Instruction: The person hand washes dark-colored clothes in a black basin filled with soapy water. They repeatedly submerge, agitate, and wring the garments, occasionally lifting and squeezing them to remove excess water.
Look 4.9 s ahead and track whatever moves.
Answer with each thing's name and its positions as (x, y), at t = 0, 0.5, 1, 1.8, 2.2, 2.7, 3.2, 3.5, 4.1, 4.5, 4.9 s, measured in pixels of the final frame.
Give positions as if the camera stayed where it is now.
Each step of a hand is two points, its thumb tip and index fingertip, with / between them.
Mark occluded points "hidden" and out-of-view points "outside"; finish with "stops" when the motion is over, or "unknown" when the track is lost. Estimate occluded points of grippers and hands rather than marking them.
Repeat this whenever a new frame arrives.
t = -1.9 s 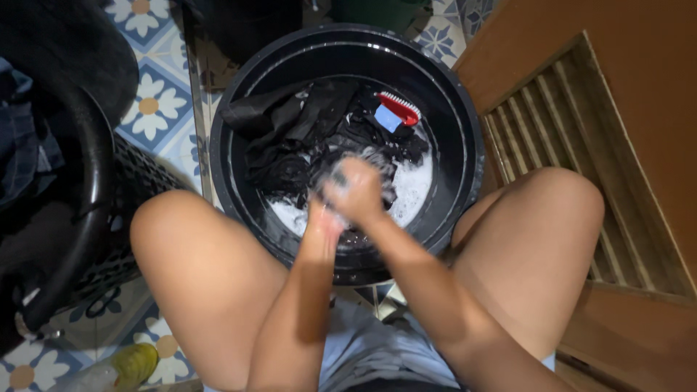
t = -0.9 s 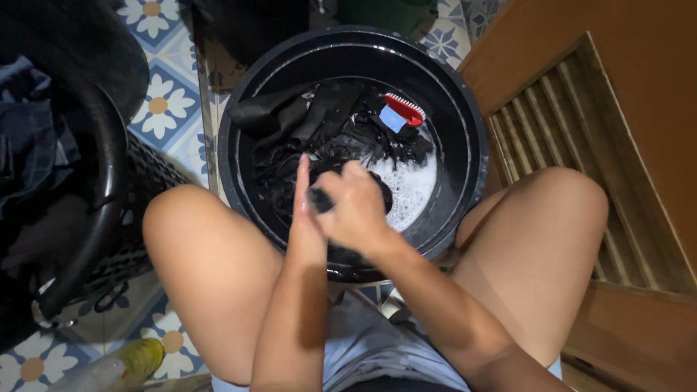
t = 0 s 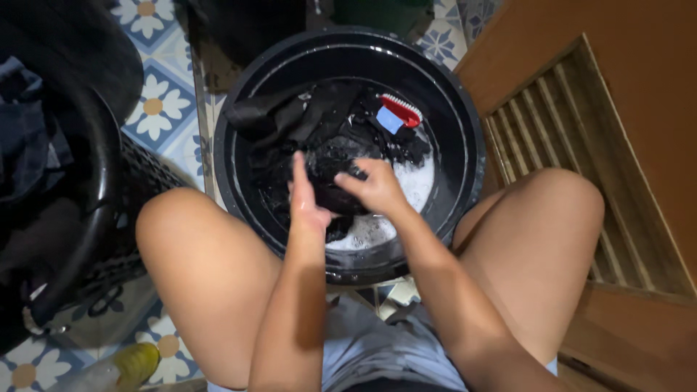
wet black garment: (338, 180) (345, 183) (348, 186) (359, 199) (341, 188) (348, 189) (357, 193) (361, 202) (339, 190) (354, 190) (349, 196)
left hand: (297, 157)/(304, 171) (324, 164)/(340, 159) (333, 176)/(344, 177) (356, 191)/(352, 203) (321, 164)/(340, 168) (320, 167)/(334, 168) (328, 171)/(335, 175) (352, 203)/(348, 210) (322, 171)/(328, 174) (332, 164)/(343, 163) (337, 169)/(353, 168)
right hand: (338, 181)/(343, 176) (348, 154)/(359, 162) (353, 168)/(356, 166) (373, 224)/(396, 192) (329, 206)/(334, 190) (359, 175)/(360, 160) (375, 164)/(387, 165) (365, 242)/(368, 207) (332, 208)/(337, 192) (355, 162)/(365, 163) (327, 183)/(336, 181)

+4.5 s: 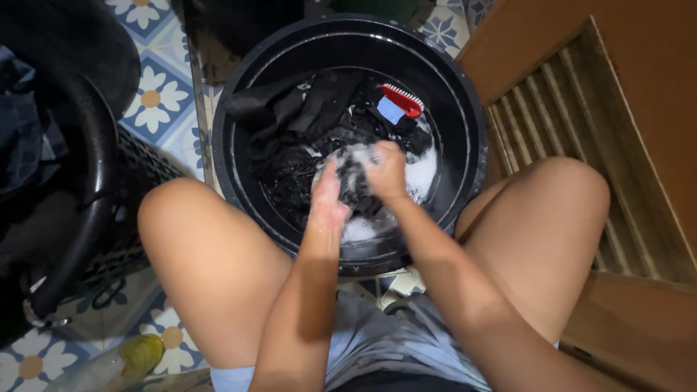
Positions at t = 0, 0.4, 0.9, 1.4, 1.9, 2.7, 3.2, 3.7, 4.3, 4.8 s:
wet black garment: (355, 182) (350, 189) (372, 201) (361, 184) (356, 176) (355, 189) (359, 192) (350, 172) (346, 182) (360, 193)
left hand: (333, 155)/(345, 154) (338, 161)/(354, 160) (368, 166)/(375, 171) (320, 166)/(330, 155) (312, 140)/(321, 141) (330, 149)/(346, 150) (372, 177)/(360, 165) (322, 146)/(341, 145) (325, 146)/(349, 147) (315, 153)/(282, 135)
right hand: (356, 153)/(367, 154) (328, 175)/(337, 173) (376, 157)/(365, 160) (301, 202)/(321, 190) (388, 154)/(383, 140) (322, 186)/(330, 180) (361, 186)/(353, 178) (335, 186)/(341, 137) (333, 186)/(337, 163) (392, 161)/(402, 141)

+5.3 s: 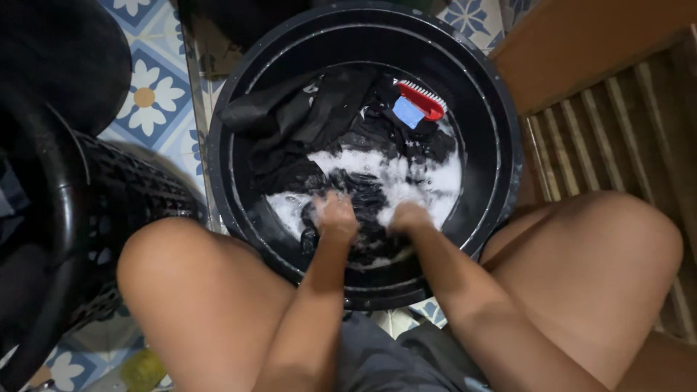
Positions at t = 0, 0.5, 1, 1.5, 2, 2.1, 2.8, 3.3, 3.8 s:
wet black garment: (365, 212) (353, 204) (375, 220) (377, 218) (376, 198) (369, 199) (353, 224) (361, 217) (373, 220)
left hand: (350, 213)/(348, 195) (329, 164)/(349, 159) (343, 177)/(362, 174) (345, 177)/(355, 175) (364, 182)/(359, 170) (351, 176)/(349, 160) (343, 181)/(362, 179) (340, 176)/(357, 175) (350, 223)/(312, 187)
right hand: (394, 232)/(400, 225) (340, 215)/(354, 204) (396, 193)/(393, 181) (389, 172)/(399, 173) (415, 180)/(409, 144) (380, 217)/(393, 150) (327, 247)/(350, 204) (335, 246)/(350, 217) (392, 186)/(393, 186)

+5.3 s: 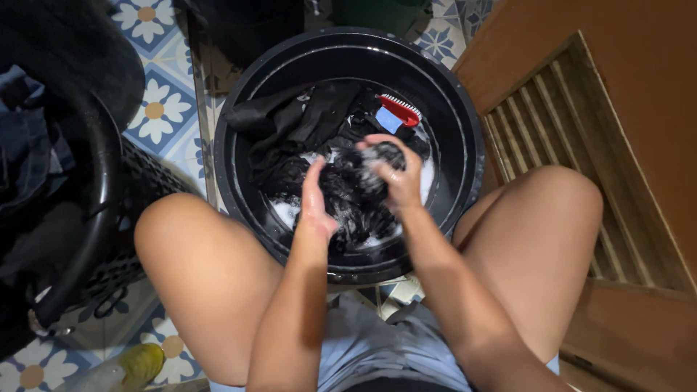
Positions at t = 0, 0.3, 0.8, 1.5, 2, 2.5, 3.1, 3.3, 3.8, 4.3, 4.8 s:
wet black garment: (359, 187) (348, 188) (357, 197) (337, 194) (353, 191) (350, 182) (348, 196) (341, 181) (357, 183) (358, 183) (336, 176)
left hand: (323, 161)/(347, 164) (331, 160)/(349, 160) (359, 207)/(347, 167) (316, 165)/(301, 170) (330, 165)/(343, 165) (325, 162)/(343, 164) (346, 166)/(329, 158) (308, 147)/(285, 158) (331, 159)/(339, 164) (347, 155)/(347, 161) (290, 129)/(306, 131)
right hand: (371, 167)/(370, 144) (333, 182)/(339, 167) (382, 205)/(381, 175) (344, 196)/(344, 183) (351, 157)/(367, 141) (336, 164)/(348, 141) (364, 223)/(364, 213) (362, 183)/(361, 169) (362, 147)/(373, 139) (367, 154)/(378, 151) (376, 173)/(362, 158)

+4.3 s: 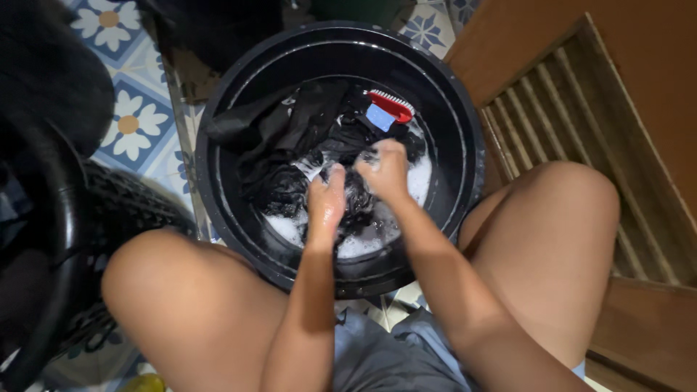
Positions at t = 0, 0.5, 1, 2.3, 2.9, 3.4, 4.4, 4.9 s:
wet black garment: (354, 194) (329, 192) (350, 192) (346, 221) (355, 202) (346, 220) (351, 200) (349, 209)
left hand: (338, 168)/(339, 172) (273, 150)/(292, 148) (320, 163)/(333, 162) (345, 189)/(319, 189) (339, 179)/(342, 178) (332, 198)/(316, 188) (322, 172)/(339, 172) (353, 220)/(339, 177)
right hand: (360, 163)/(371, 157) (371, 183)/(355, 167) (360, 159)/(362, 148) (356, 227)/(358, 222) (369, 168)/(379, 158) (354, 230)/(365, 223) (340, 171)/(357, 168) (372, 244)/(366, 224)

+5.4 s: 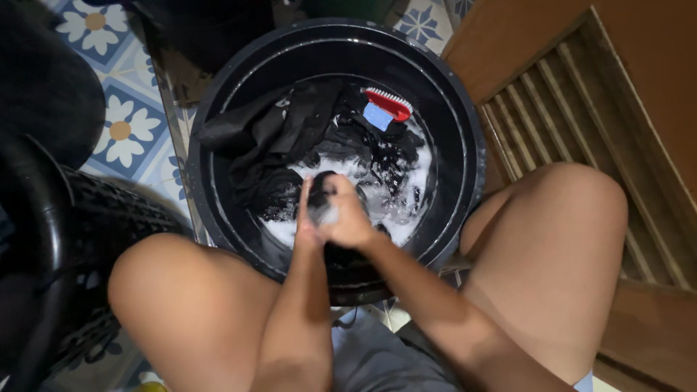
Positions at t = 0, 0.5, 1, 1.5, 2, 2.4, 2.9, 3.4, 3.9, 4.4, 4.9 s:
wet black garment: (329, 201) (352, 197) (353, 202) (346, 203) (325, 204) (346, 194) (351, 187) (350, 203) (335, 189) (342, 185) (332, 195)
left hand: (307, 180)/(322, 179) (324, 170)/(335, 165) (322, 168)/(331, 185) (351, 208)/(322, 191) (332, 175)/(337, 166) (306, 168)/(318, 172) (322, 171)/(323, 186) (349, 226)/(336, 223) (308, 181)/(287, 205) (327, 173)/(337, 169) (311, 176)/(332, 171)
right hand: (315, 224)/(320, 198) (361, 160)/(373, 141) (344, 155)/(362, 134) (355, 248)/(357, 233) (307, 236)/(312, 209) (359, 181)/(361, 158) (370, 159)/(383, 161) (379, 245)/(373, 228) (345, 194)/(350, 180) (333, 170)/(343, 154) (301, 189)/(317, 179)

